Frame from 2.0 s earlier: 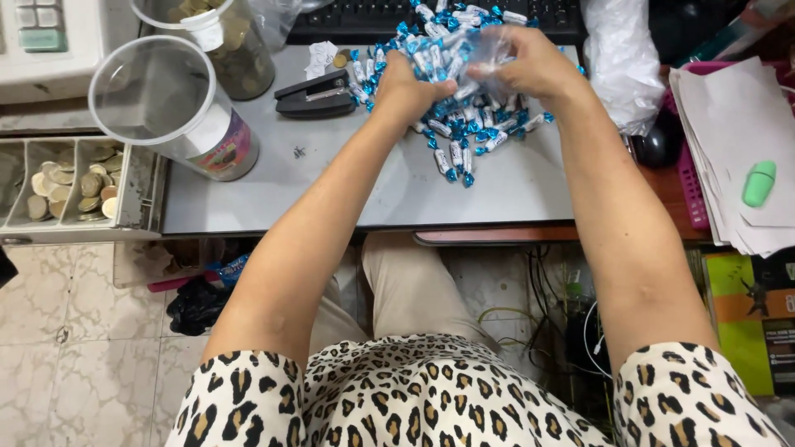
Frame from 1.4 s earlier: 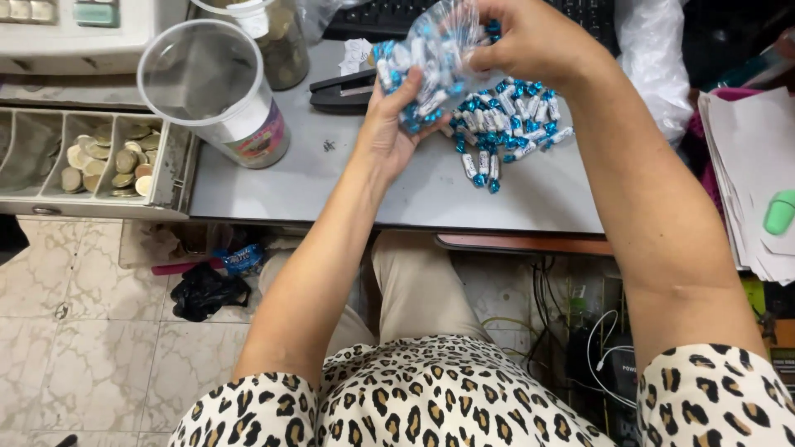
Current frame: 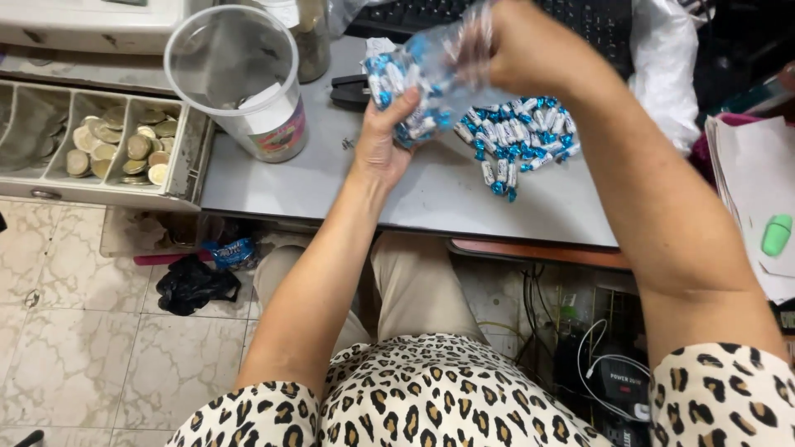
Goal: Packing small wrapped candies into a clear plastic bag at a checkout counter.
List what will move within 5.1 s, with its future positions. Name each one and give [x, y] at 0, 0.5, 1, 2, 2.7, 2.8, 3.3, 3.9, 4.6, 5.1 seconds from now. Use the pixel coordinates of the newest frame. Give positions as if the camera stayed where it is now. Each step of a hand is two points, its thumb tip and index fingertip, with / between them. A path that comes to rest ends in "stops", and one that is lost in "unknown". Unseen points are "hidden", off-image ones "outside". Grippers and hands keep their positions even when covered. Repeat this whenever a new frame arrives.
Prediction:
clear plastic candy bag: [412, 84] [412, 87] [400, 87] [378, 118] [452, 144] [479, 160] [491, 211] [471, 181] [470, 137] outside
left hand: [417, 94]/[409, 70] [424, 99]/[402, 74] [399, 92]/[391, 76] [419, 121]/[450, 124] [457, 173]/[452, 170] [463, 175]/[468, 178] [484, 172]/[509, 166] [462, 175]/[453, 176] [484, 136]/[476, 118] [411, 113]/[411, 99]
right hand: [466, 80]/[452, 72] [453, 80]/[450, 68] [570, 56]/[568, 31] [463, 192]/[438, 193] [471, 193]/[466, 178] [483, 192]/[474, 192] [500, 158]/[509, 141] [471, 174]/[498, 153] [499, 86]/[489, 92] [380, 15]/[356, 15]

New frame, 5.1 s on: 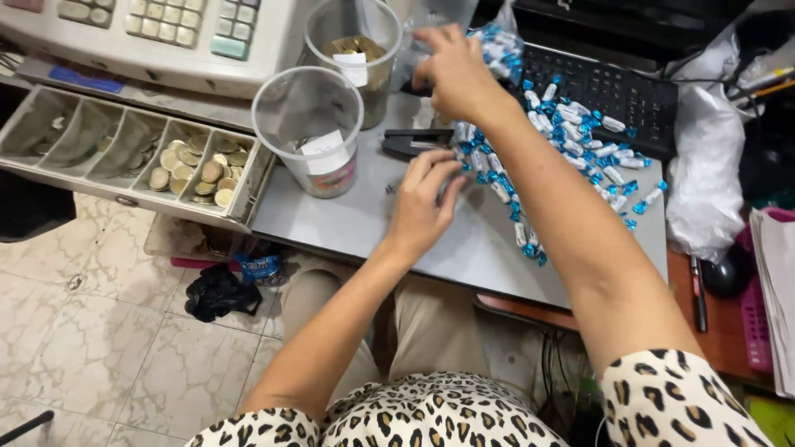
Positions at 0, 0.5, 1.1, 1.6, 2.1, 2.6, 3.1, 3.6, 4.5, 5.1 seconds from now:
clear plastic candy bag: hidden [451, 31] [531, 156] [559, 161] [559, 175] [562, 184] [581, 172] [595, 186] [594, 181] [603, 154]
blue-and-white wrapped candy: hidden hidden hidden hidden [643, 285] [643, 285] [643, 285] [705, 233] hidden hidden
left hand: [462, 177]/[462, 165] [463, 178]/[464, 173] [497, 167]/[512, 160] [520, 173]/[547, 146] [532, 179]/[564, 146] [549, 190]/[568, 152] [577, 184]/[592, 136] [578, 196]/[612, 147] [592, 187]/[608, 139] [589, 165]/[622, 106]
right hand: [442, 85]/[420, 83] [508, 26]/outside [558, 189]/[571, 161] [587, 156]/[577, 153] [582, 207]/[587, 188] [645, 153]/[643, 144] [604, 252]/[612, 228] [648, 217]/[657, 197] [664, 170]/[699, 156] [619, 240]/[633, 226]

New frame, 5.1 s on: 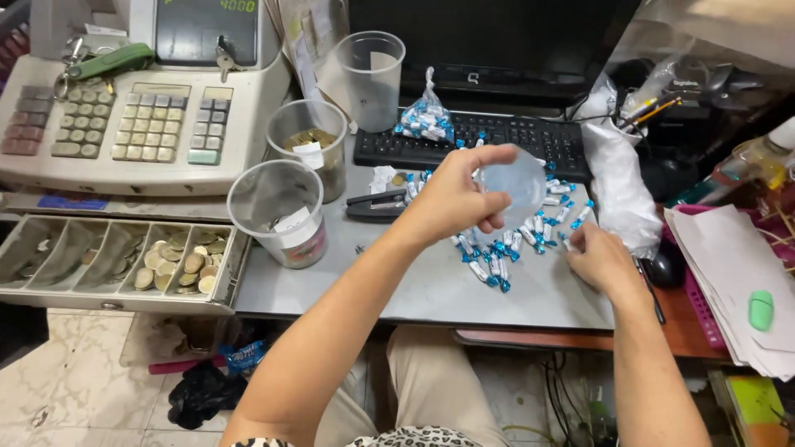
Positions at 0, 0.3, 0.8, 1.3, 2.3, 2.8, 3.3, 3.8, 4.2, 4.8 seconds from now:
clear plastic candy bag: [512, 189] [500, 205] [499, 205] [502, 211] [505, 219] [498, 215] [486, 216] [493, 217] [480, 213] [504, 222]
blue-and-white wrapped candy: [569, 245] [568, 183] hidden hidden hidden hidden hidden hidden hidden hidden
blue-and-white wrapped candy: hidden hidden [534, 239] [586, 195] hidden hidden hidden hidden hidden hidden
blue-and-white wrapped candy: hidden hidden hidden [577, 223] [592, 175] hidden hidden hidden hidden hidden
blue-and-white wrapped candy: [583, 215] [583, 215] [583, 215] [583, 215] [583, 215] [569, 240] [507, 214] hidden hidden hidden
blue-and-white wrapped candy: hidden hidden hidden hidden hidden hidden hidden [549, 201] [490, 216] hidden
left hand: [502, 199]/[516, 151] [501, 210]/[508, 165] [496, 209]/[503, 167] [500, 213]/[508, 173] [507, 217]/[517, 177] [500, 211]/[506, 170] [491, 209]/[496, 173] [499, 219]/[506, 177] [487, 211]/[488, 176] [518, 216]/[518, 181]
right hand: [566, 258]/[575, 243] [546, 197]/[558, 180] [541, 245]/[543, 233] [607, 206]/[602, 198] [578, 188]/[609, 171] [572, 242]/[570, 231] [524, 224]/[529, 208] [545, 212]/[562, 207] [506, 282]/[508, 266] [548, 207]/[542, 196]

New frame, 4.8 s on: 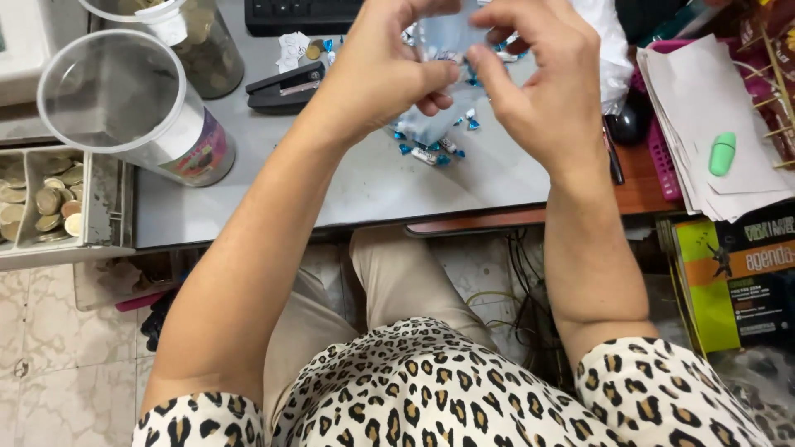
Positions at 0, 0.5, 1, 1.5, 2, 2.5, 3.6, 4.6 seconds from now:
clear plastic candy bag: [437, 81] [427, 59] [412, 77] [437, 71] [410, 80] [417, 78] [448, 76] hidden
blue-and-white wrapped candy: hidden [447, 146] [447, 146] [510, 52] hidden hidden hidden hidden
left hand: [453, 68]/[450, 14] [429, 47]/[425, 13] [407, 59]/[401, 4] [437, 79]/[446, 16] [408, 61]/[402, 6] [415, 75]/[423, 10] [462, 35]/outside unknown
right hand: [490, 47]/[482, 30] [500, 107]/[494, 98] [464, 103]/[460, 85] [532, 35]/[549, 41] [435, 171]/[433, 163] [463, 25]/[468, 10] unknown

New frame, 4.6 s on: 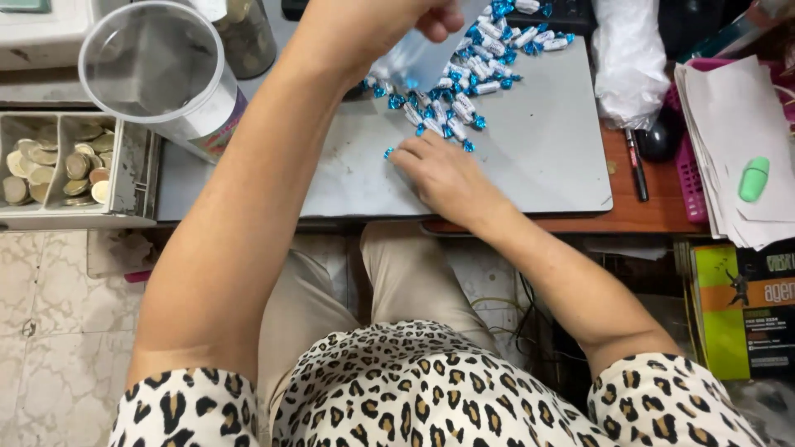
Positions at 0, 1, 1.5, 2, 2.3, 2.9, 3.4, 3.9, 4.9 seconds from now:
clear plastic candy bag: hidden [444, 45] [437, 61] [444, 70] [459, 52] [436, 72] [437, 55] [419, 48] [443, 85]
blue-and-white wrapped candy: hidden [436, 149] [436, 149] [436, 149] [436, 149] [436, 149] [436, 149] [478, 120] hidden
right hand: [426, 171]/[393, 157] [482, 112]/[480, 97] [506, 78]/[509, 68] unknown

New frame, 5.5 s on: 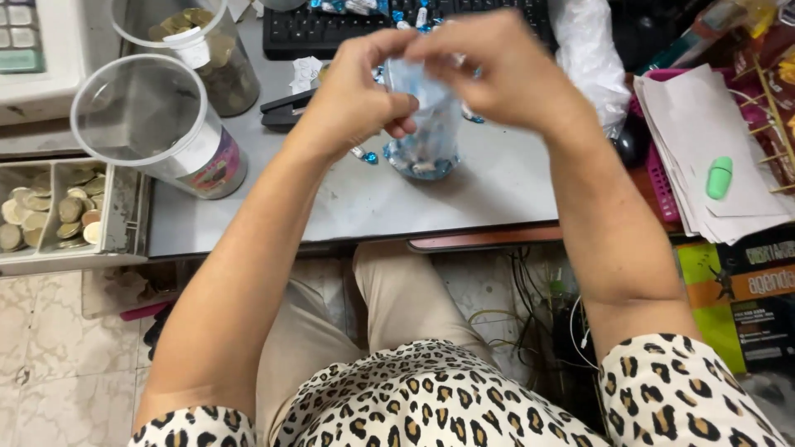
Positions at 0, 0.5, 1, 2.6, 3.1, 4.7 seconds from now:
left hand: [408, 105]/[423, 43] [426, 95]/[426, 26] [417, 103]/[420, 24] [437, 99]/[444, 37] [415, 97]/[431, 42] [442, 85]/[445, 53]
right hand: [435, 64]/[422, 61] [530, 53]/[522, 50] [497, 101]/[495, 75] [457, 59]/[456, 52] [463, 49]/[482, 49] [448, 79]/[435, 57]

